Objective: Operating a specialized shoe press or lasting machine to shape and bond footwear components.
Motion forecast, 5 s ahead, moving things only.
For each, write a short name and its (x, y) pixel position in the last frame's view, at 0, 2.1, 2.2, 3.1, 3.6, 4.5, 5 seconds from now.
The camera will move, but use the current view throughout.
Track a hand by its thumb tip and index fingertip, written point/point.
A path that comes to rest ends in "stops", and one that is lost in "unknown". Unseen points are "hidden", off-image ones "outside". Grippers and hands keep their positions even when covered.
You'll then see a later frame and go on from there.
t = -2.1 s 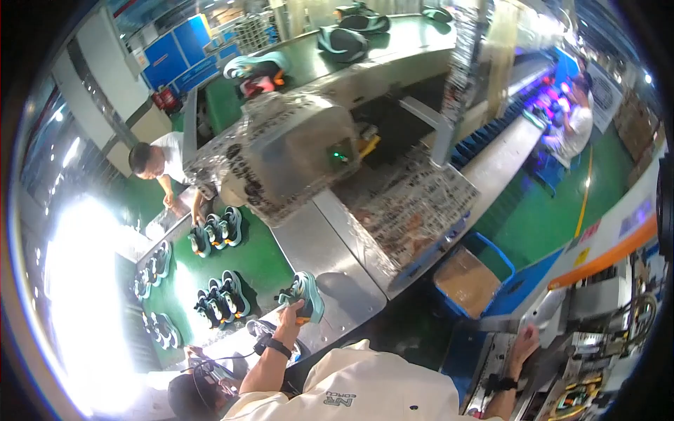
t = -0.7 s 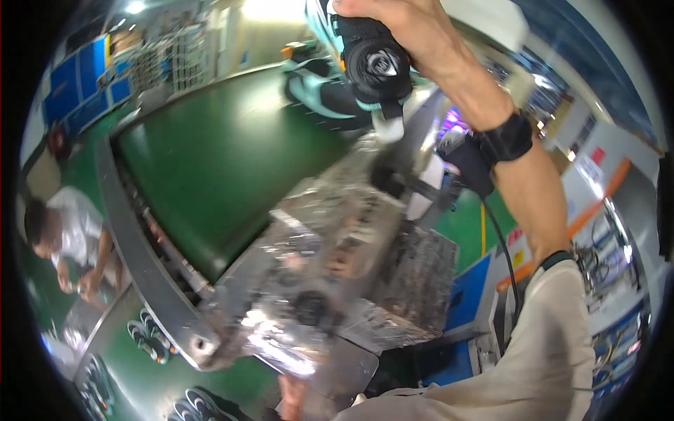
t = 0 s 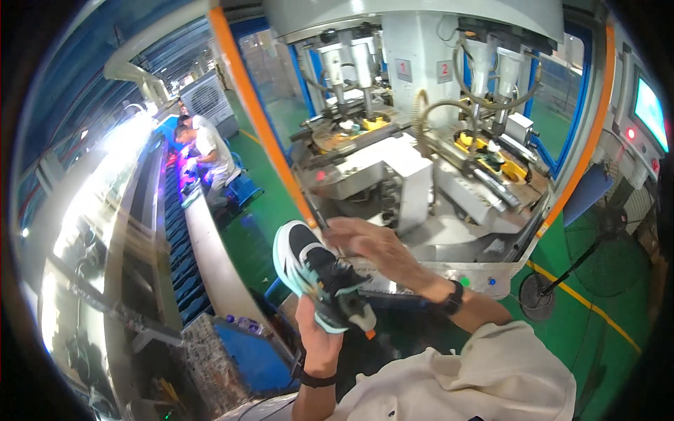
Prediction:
black and mint sneaker: (319, 278) (453, 161) stops
black and mint sneaker: (489, 159) (426, 210) (428, 209) (435, 213) (449, 173) (541, 141) (492, 192)
left hand: (307, 293)/(320, 271) (393, 274)/(392, 276) (396, 273)/(394, 275) (400, 277)/(395, 279) (405, 261)/(392, 255) (489, 219)/(481, 224) (463, 264)/(454, 254)
right hand: (345, 250)/(335, 216) (429, 257)/(427, 251) (427, 262)/(424, 257) (456, 69)/(461, 62) (553, 76)/(558, 63) unknown

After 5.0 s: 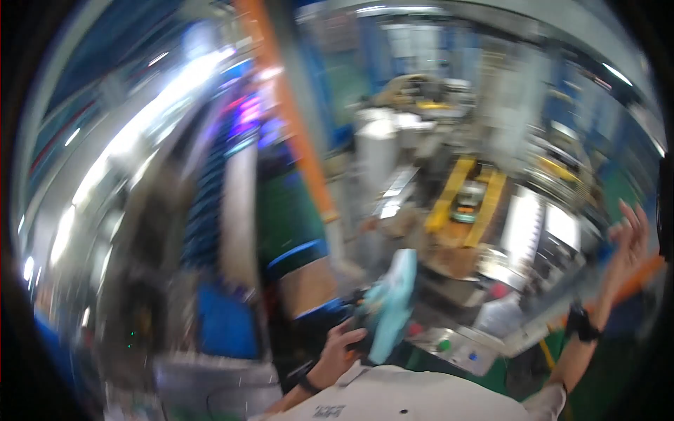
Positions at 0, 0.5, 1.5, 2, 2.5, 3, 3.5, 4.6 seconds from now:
black and mint sneaker: (388, 307) (262, 392) hidden hidden hidden hidden hidden outside
black and mint sneaker: hidden (73, 312) (85, 349) (85, 327) (272, 309) (520, 288) (536, 239) (474, 223)
black and mint sneaker: hidden hidden hidden hidden (443, 275) (483, 221) (477, 231) (293, 376)
left hand: (364, 343)/(364, 326) (269, 403)/(268, 401) outside (181, 382)/(193, 360) (271, 317)/(283, 295) (473, 235)/(455, 223) (465, 244)/(464, 242) (313, 392)/(313, 387)
right hand: (631, 224)/(638, 206) (254, 189)/(247, 179) (92, 347)/(82, 346) (74, 302)/(75, 284) (311, 319)/(316, 280) (522, 306)/(539, 291) (538, 237)/(548, 231) (391, 311)/(388, 308)

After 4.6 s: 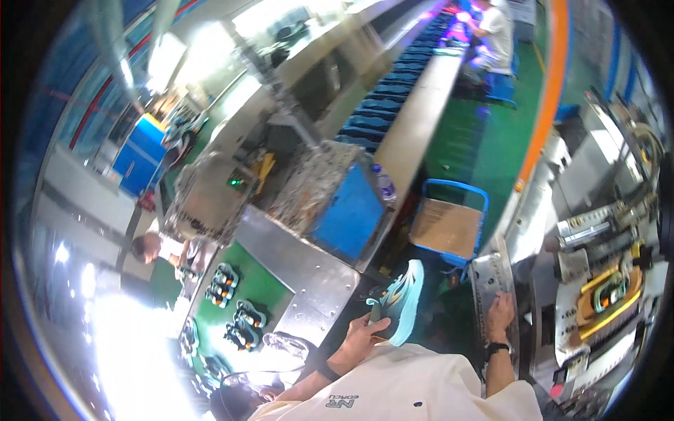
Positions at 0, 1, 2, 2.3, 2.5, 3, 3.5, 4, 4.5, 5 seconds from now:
black and mint sneaker: (398, 302) (252, 295) hidden hidden hidden hidden hidden hidden hidden hidden
black and mint sneaker: hidden (172, 155) (177, 112) (283, 172) (388, 289) (529, 377) outside hidden (614, 300) (613, 296)
black and mint sneaker: hidden hidden hidden hidden hidden hidden (635, 335) (626, 302) (603, 272) (504, 260)
left hand: (387, 323)/(389, 316) (276, 300)/(264, 306) (273, 269)/(273, 268) (262, 209)/(324, 218) (342, 278)/(411, 299) (521, 387)/(539, 354) (609, 323)/(608, 308) (609, 298)/(610, 284) (522, 271)/(524, 263) (434, 264)/(437, 255)
right hand: (497, 300)/(498, 294) (184, 144)/(163, 143) (183, 93)/(184, 83) (242, 113)/(243, 92) (424, 244)/(434, 218) (510, 401)/(535, 383) unknown

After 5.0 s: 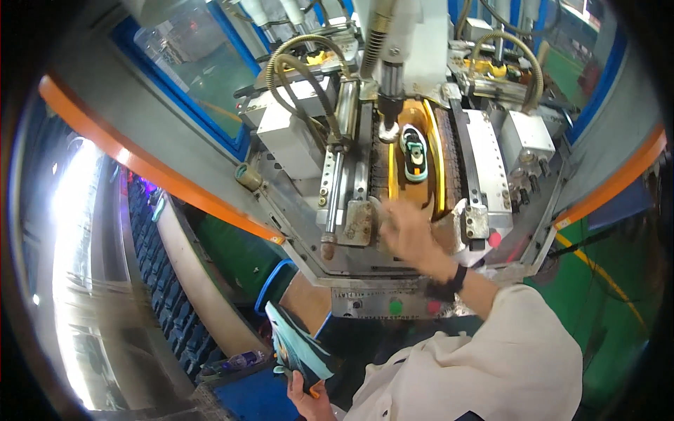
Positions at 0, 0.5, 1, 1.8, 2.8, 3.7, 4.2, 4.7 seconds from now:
black and mint sneaker: (298, 347) (331, 355) (344, 370) outside outside stops
left hand: (302, 374)/(298, 365) (315, 379)/(316, 372) (336, 395)/(335, 386) outside/(341, 418) outside outside outside outside/(261, 410)
right hand: (389, 223)/(390, 209) (377, 294)/(374, 287) (376, 292)/(374, 287) (382, 270)/(383, 266) unknown

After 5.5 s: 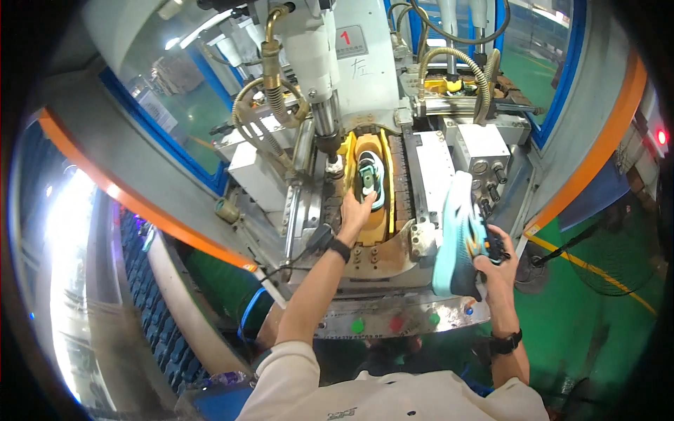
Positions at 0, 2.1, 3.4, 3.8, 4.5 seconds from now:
black and mint sneaker: (465, 238) (327, 237) hidden hidden hidden
black and mint sneaker: (370, 181) outside outside hidden hidden
black and mint sneaker: hidden hidden hidden (109, 370) (281, 328)
left hand: (371, 195)/(350, 190) outside outside outside (263, 358)/(273, 337)
right hand: (473, 258)/(484, 228) (249, 332)/(242, 329) unknown

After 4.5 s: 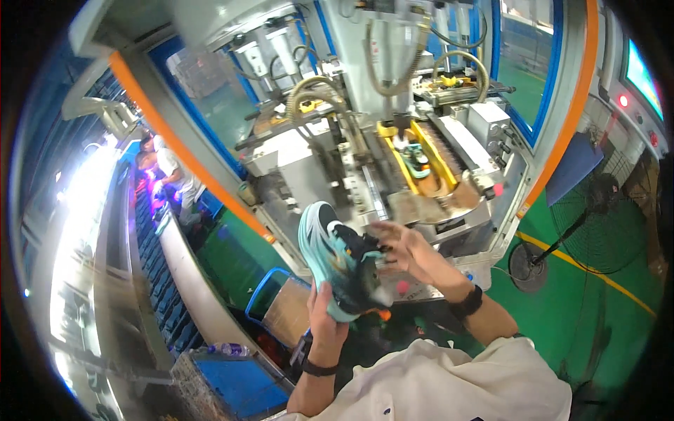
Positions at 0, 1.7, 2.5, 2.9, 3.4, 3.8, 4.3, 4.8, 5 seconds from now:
black and mint sneaker: (414, 159) (292, 297) (335, 327) (325, 398) outside outside outside outside hidden
black and mint sneaker: (339, 263) (394, 154) (397, 159) (397, 159) hidden hidden hidden hidden hidden
black and mint sneaker: (100, 382) (100, 382) (100, 382) (100, 382) (100, 382) (100, 382) hidden hidden (127, 413)
left hand: (327, 282)/(336, 264) (296, 343)/(290, 340) (339, 366)/(335, 363) (348, 400)/(343, 398) outside outside outside outside outside/(232, 410)
right hand: (387, 239)/(373, 226) (388, 171)/(391, 157) (368, 291)/(367, 286) (369, 273)/(370, 271) (133, 369)/(122, 370) unknown

